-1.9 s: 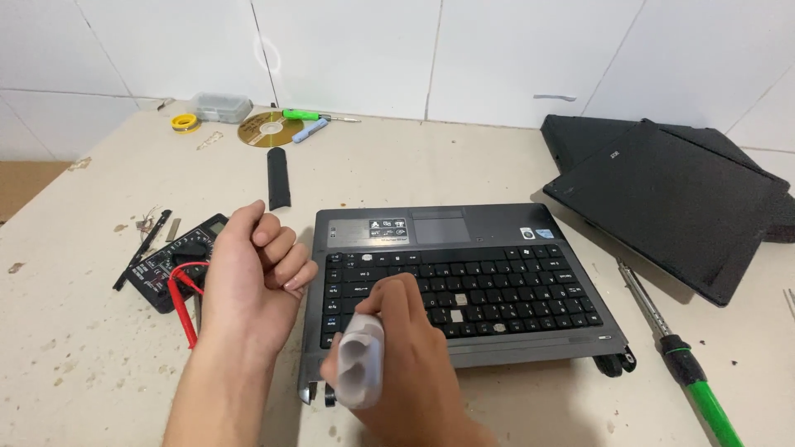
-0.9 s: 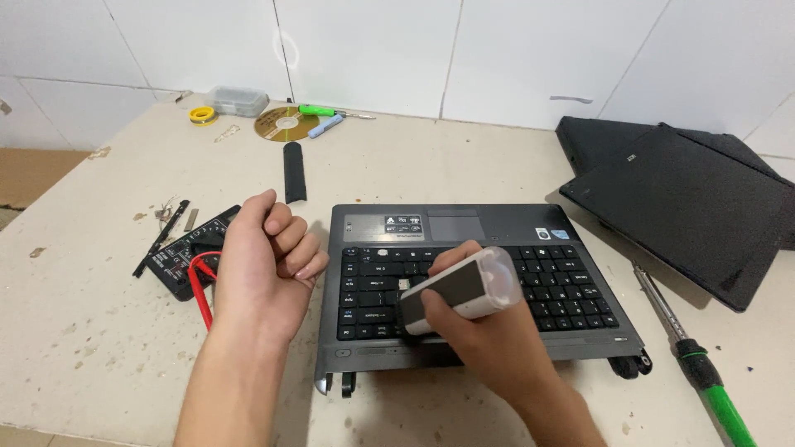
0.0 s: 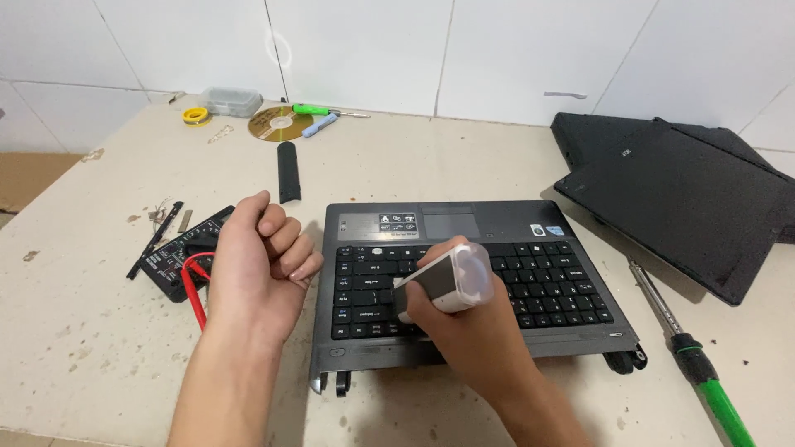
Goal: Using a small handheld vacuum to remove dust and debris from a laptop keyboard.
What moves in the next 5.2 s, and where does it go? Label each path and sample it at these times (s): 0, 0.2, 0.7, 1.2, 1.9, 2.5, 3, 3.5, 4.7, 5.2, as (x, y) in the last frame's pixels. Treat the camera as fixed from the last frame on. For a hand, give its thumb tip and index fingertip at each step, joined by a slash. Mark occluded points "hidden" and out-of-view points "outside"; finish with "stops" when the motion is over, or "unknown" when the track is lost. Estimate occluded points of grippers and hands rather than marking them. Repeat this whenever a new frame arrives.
white and gray handheld keyboard cleaner: (441, 284) (419, 298) (419, 290) (421, 292) (390, 310) (394, 307) (382, 322) (428, 296) (454, 262) (475, 260)
right hand: (411, 289)/(426, 280) (383, 305)/(399, 287) (389, 295)/(403, 279) (391, 299)/(404, 285) (358, 316)/(373, 296) (359, 314)/(380, 295) (351, 326)/(370, 301) (397, 312)/(410, 291) (412, 269)/(428, 264) (450, 265)/(464, 263)

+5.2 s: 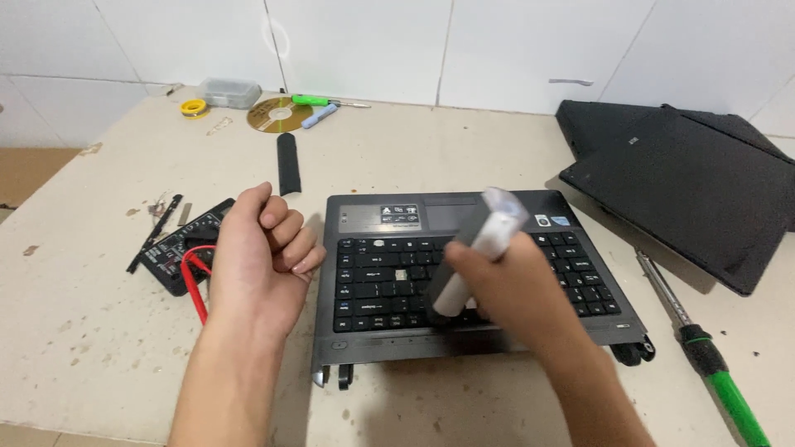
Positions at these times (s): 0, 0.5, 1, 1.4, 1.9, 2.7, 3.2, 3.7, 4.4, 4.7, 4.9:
white and gray handheld keyboard cleaner: (477, 251) (517, 252) (519, 250) (506, 243) (492, 240) (471, 246) (480, 242) (490, 246) (481, 251) (494, 257) (490, 255)
right hand: (452, 256)/(466, 254) (476, 246)/(506, 248) (467, 244)/(498, 253) (481, 233)/(506, 245) (461, 236)/(488, 241) (444, 257)/(462, 249) (453, 251)/(464, 235) (465, 252)/(460, 236) (449, 268)/(446, 260) (461, 266)/(466, 261) (451, 262)/(464, 282)

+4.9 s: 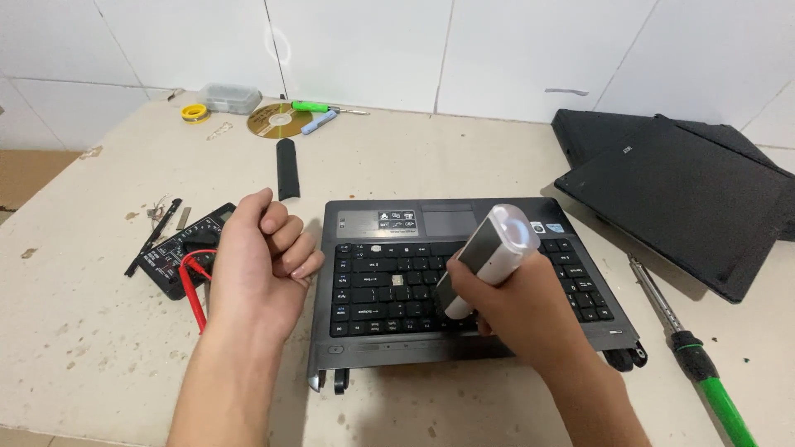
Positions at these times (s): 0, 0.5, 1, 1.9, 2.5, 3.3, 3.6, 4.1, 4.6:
white and gray handheld keyboard cleaner: (487, 261) (480, 255) (474, 253) (446, 262) (468, 256) (463, 256) (435, 262) (452, 258) (439, 264)
right hand: (448, 268)/(460, 288) (451, 265)/(475, 260) (439, 261)/(459, 263) (419, 269)/(439, 295) (438, 258)/(453, 282) (433, 260)/(446, 283) (403, 275)/(418, 298) (420, 261)/(441, 293) (405, 270)/(426, 302)

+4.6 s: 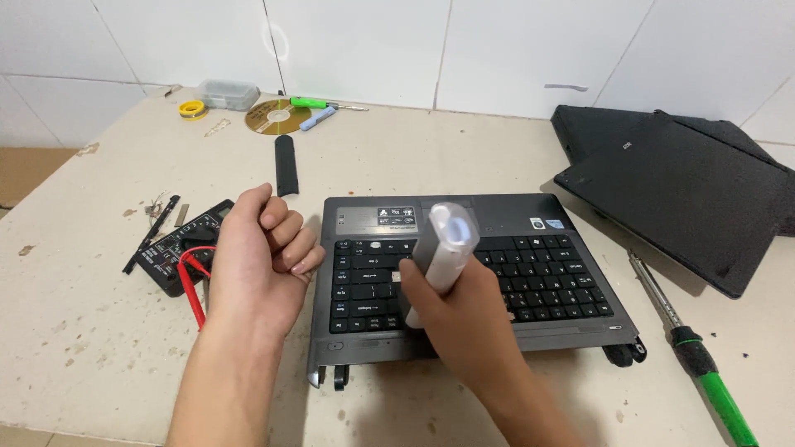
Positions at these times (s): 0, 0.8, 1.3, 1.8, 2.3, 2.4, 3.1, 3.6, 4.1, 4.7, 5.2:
white and gray handheld keyboard cleaner: (439, 261) (418, 266) (426, 266) (440, 258) (435, 261) (422, 267) (419, 268) (404, 275) (411, 271) (411, 271) (403, 276)
right hand: (405, 267)/(425, 298) (385, 278)/(414, 295) (389, 275)/(410, 309) (406, 264)/(423, 294) (400, 264)/(414, 296) (383, 275)/(411, 312) (382, 273)/(392, 295) (364, 283)/(396, 313) (372, 281)/(395, 309) (374, 276)/(384, 302) (365, 285)/(383, 297)

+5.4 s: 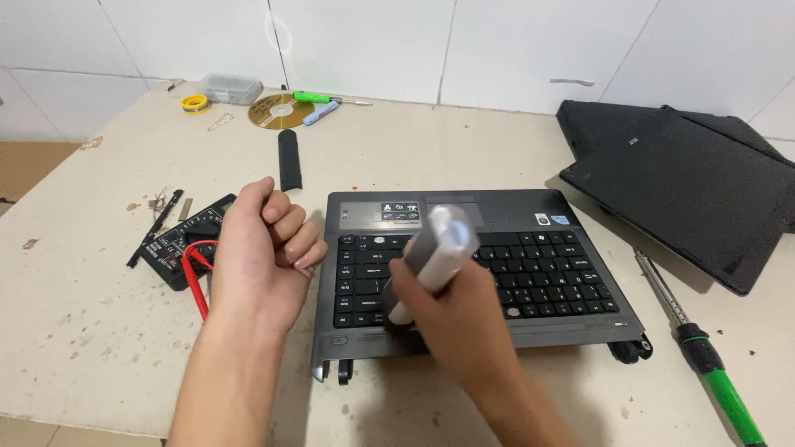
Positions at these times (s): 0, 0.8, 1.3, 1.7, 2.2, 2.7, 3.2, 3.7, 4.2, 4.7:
white and gray handheld keyboard cleaner: (430, 261) (423, 265) (432, 261) (437, 260) (459, 255) (468, 252) (476, 250) (490, 248) (507, 244) (525, 243)
right hand: (396, 268)/(399, 272) (384, 274)/(411, 303) (395, 270)/(403, 286) (403, 266)/(411, 293) (424, 257)/(436, 259) (436, 254)/(449, 257) (442, 251)/(456, 253) (453, 249)/(469, 255) (482, 244)/(497, 258) (498, 238)/(511, 263)

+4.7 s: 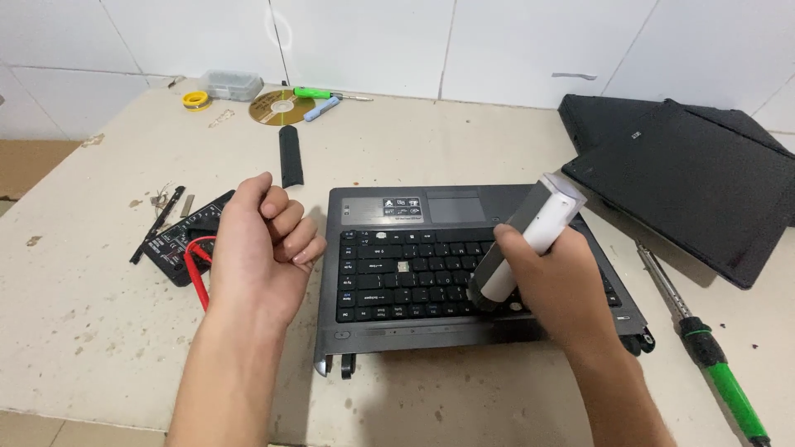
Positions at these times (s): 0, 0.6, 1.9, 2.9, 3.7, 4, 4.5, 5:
white and gray handheld keyboard cleaner: (527, 237) (530, 237) (553, 235) stops
right hand: (500, 232)/(513, 257) (495, 229)/(513, 258) (518, 226)/(540, 245) (514, 228)/(530, 252) (513, 213)/(530, 240) (519, 219)/(534, 244) (522, 225)/(541, 255) (514, 228)/(540, 252)

